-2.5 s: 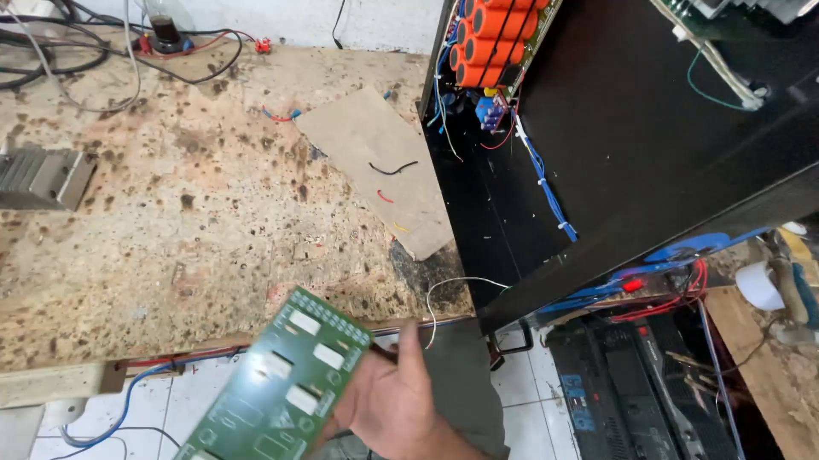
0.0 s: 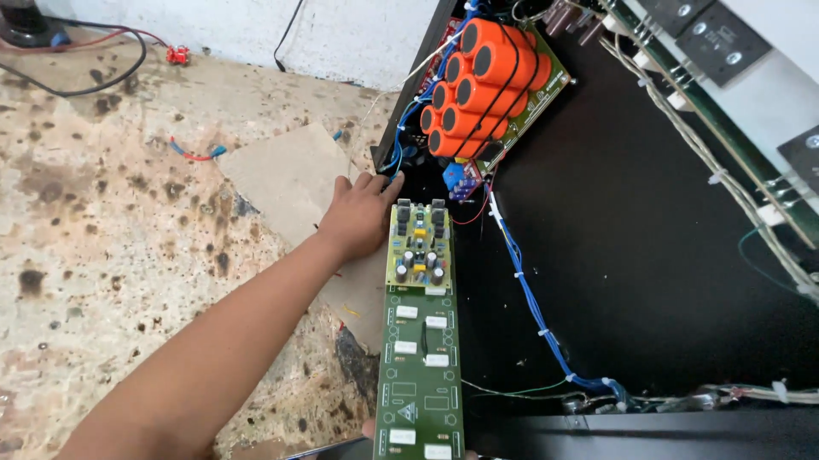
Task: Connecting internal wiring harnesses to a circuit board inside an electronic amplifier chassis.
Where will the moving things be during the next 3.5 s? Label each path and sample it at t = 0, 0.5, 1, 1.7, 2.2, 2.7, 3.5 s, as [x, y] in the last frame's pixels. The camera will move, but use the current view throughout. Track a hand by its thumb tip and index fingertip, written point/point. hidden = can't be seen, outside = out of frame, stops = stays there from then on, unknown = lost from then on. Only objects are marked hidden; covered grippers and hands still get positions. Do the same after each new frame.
green amplifier board with aluminium heatsink: hidden [414, 312] [415, 279] [413, 285] [416, 284] [426, 279] [431, 276]
left hand: [389, 208]/[405, 181] [379, 196]/[397, 173] [382, 194]/[392, 179] [381, 195]/[398, 181] [385, 192]/[396, 179] [383, 190]/[392, 180] [386, 186]/[392, 170]

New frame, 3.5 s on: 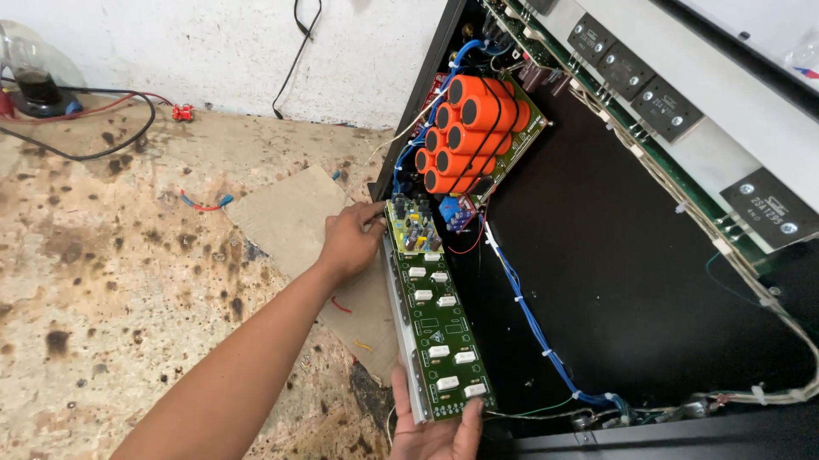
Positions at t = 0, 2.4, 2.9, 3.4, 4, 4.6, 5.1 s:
green amplifier board with aluminium heatsink: [433, 304] [396, 387] [396, 387] [396, 387] [396, 387] [396, 387] [389, 391]
black amplifier chassis: [608, 268] [614, 260] [621, 254] [621, 256] [644, 270] [616, 268] [616, 268]
left hand: [382, 220]/[386, 203] [391, 189]/[383, 149] [414, 159]/[403, 136] [404, 203]/[393, 186] outside outside outside

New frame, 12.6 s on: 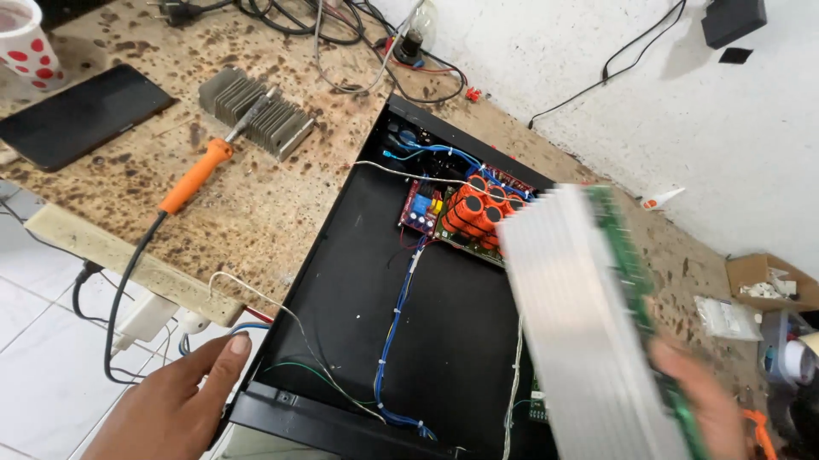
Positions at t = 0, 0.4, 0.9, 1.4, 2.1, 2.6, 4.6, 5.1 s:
green amplifier board with aluminium heatsink: hidden [412, 323] [366, 296] [358, 264] [357, 255] [339, 255] hidden hidden
white twisted wire: [422, 178] [422, 178] [422, 178] [422, 178] [422, 178] [422, 178] [397, 167] [633, 192]
thin white signal wire: [292, 317] [292, 317] [292, 317] [292, 317] [269, 417] [350, 404] stops
left hand: [236, 341]/[214, 327] [266, 400]/[255, 348] [316, 410]/[322, 353] [279, 323]/[237, 272] [229, 422]/[255, 384] [232, 420]/[196, 377] unknown

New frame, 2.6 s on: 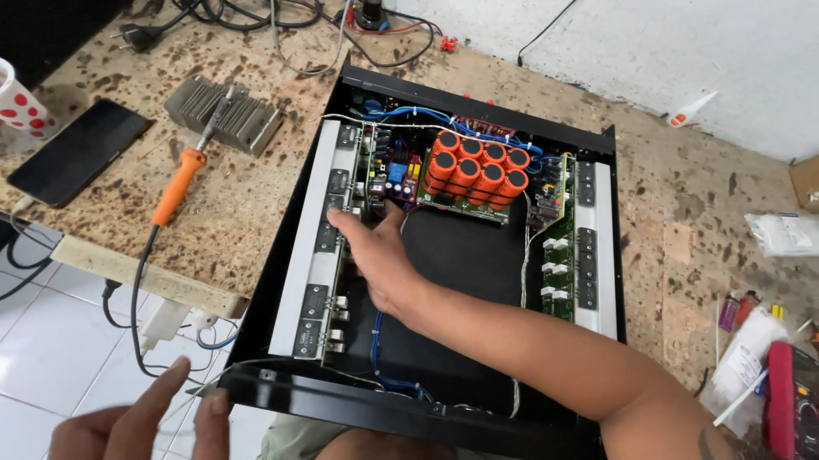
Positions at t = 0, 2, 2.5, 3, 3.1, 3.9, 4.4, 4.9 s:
green amplifier board with aluminium heatsink: [326, 236] hidden hidden hidden [315, 241] [321, 256] [319, 233] [319, 233]
white twisted wire: [403, 125] [383, 138] [641, 108] [515, 287] stops
right hand: [335, 211]/[390, 201] [437, 135]/[422, 135] [683, 127]/[663, 133] outside/[606, 392] [618, 420]/[598, 354] [427, 92]/[412, 77] [485, 50]/[480, 55] [487, 62]/[485, 65]

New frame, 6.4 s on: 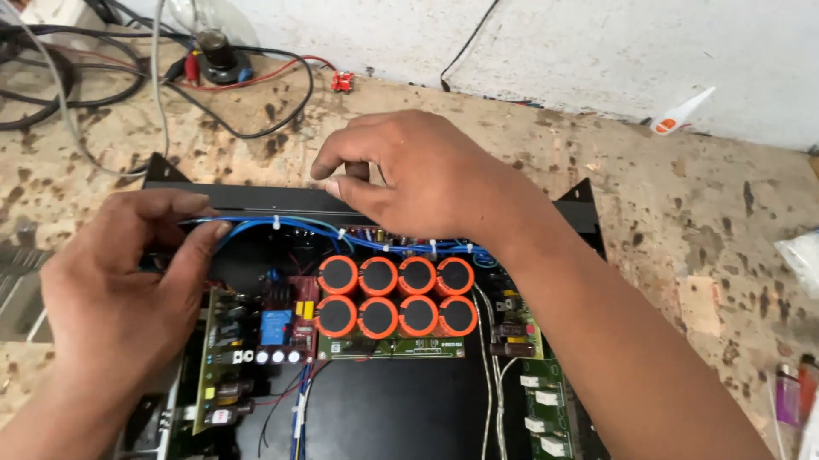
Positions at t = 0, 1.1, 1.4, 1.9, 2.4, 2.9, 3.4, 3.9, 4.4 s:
left hand: [215, 227]/[189, 203] [164, 212]/[158, 182] [162, 216]/[167, 188] [180, 216]/[163, 184] [177, 217]/[159, 185] [150, 215]/[158, 174] [200, 223]/[190, 180] [197, 214]/[183, 184] [188, 207]/[168, 183]
right hand: [337, 187]/[319, 178] [454, 22]/[432, 26] [431, 78]/[421, 73] [421, 98]/[407, 88] [338, 170]/[312, 167] [338, 175]/[316, 171] [390, 140]/[378, 137] [400, 125]/[387, 128] [414, 115]/[405, 117]

